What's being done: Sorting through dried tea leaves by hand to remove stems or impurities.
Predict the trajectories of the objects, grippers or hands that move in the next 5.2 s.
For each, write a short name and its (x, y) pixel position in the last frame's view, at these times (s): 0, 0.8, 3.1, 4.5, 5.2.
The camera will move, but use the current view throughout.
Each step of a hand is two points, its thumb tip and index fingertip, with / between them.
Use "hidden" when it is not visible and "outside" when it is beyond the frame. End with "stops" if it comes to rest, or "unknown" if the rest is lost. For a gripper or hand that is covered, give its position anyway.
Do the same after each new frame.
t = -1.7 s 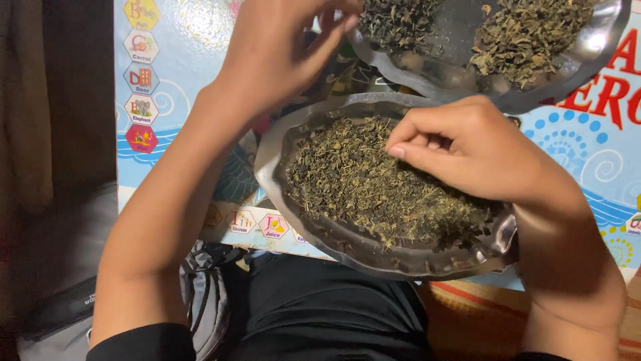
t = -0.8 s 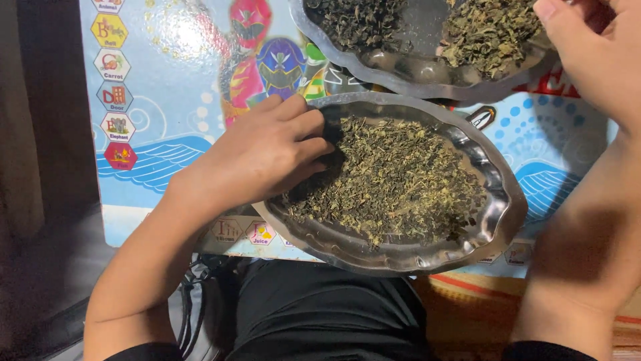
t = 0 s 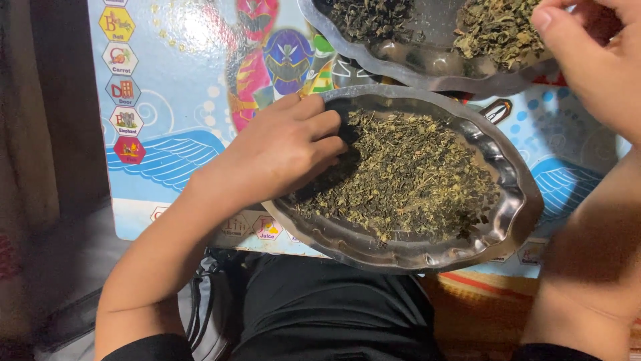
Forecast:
left hand: (342, 147)/(318, 151) (333, 141)/(319, 148) outside/(248, 11) outside/(255, 15) outside/(254, 15)
right hand: (545, 15)/(543, 13) (515, 40)/(514, 37) (386, 167)/(403, 171) (550, 35)/(550, 38) (427, 167)/(412, 182)

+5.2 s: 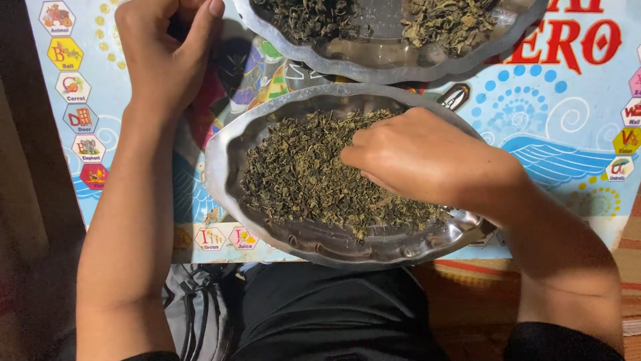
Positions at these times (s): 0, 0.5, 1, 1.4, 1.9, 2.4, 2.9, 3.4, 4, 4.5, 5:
right hand: (391, 160)/(378, 176) (370, 103)/(377, 109) (356, 29)/(346, 10) (378, 158)/(397, 153) (405, 144)/(405, 161) (390, 156)/(370, 171) (388, 144)/(393, 151) (383, 132)/(372, 140) (394, 152)/(381, 166) (377, 47)/(365, 49) (397, 172)/(411, 180)

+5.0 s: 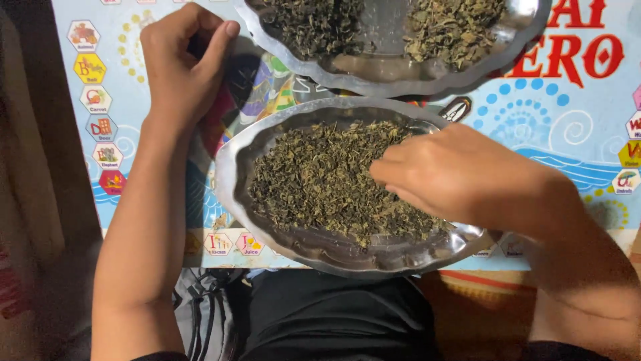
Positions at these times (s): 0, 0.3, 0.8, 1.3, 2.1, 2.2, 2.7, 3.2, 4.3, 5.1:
right hand: (401, 182)/(415, 190) (407, 218)/(388, 222) (379, 239)/(358, 238) (378, 236)/(358, 238) (378, 231)/(358, 232) (374, 231)/(354, 232) (394, 157)/(391, 161) (418, 91)/(409, 75) (358, 207)/(347, 213) unknown

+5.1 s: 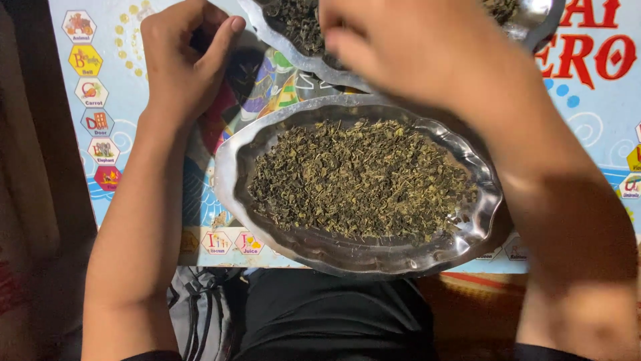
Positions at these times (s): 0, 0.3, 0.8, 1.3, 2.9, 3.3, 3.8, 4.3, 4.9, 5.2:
small light-green dried tea leaf: hidden hidden hidden hidden hidden hidden hidden hidden (445, 66) (473, 57)

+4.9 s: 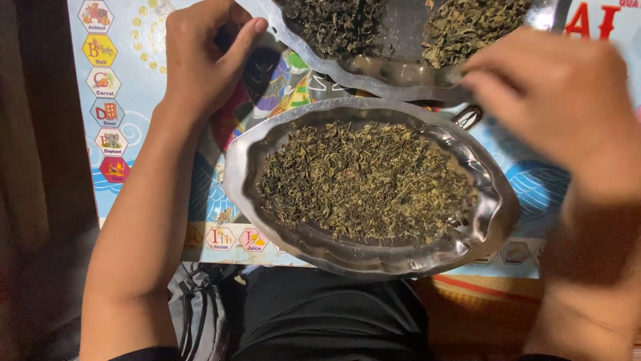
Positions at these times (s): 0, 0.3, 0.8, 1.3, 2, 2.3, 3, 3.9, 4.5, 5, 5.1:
small light-green dried tea leaf: (454, 76) (479, 69) hidden hidden hidden hidden hidden hidden hidden hidden hidden
right hand: (466, 74)/(464, 71) (492, 65)/(494, 54) (373, 195)/(388, 203) (346, 221)/(340, 229) (341, 124)/(338, 133) outside/(376, 11) (304, 213)/(315, 206) (334, 165)/(338, 165) (357, 134)/(367, 142) unknown

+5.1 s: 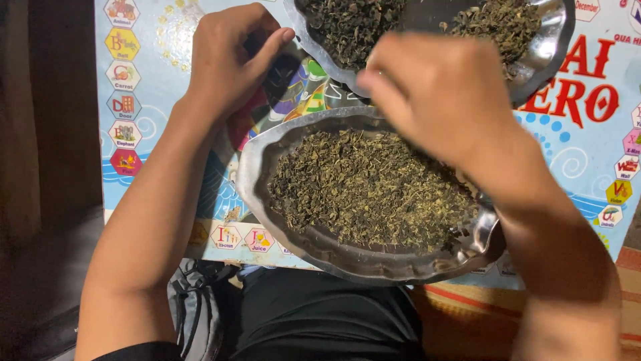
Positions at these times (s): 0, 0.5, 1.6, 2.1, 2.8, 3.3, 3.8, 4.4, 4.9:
right hand: (361, 75)/(383, 75) (354, 163)/(357, 169) unknown

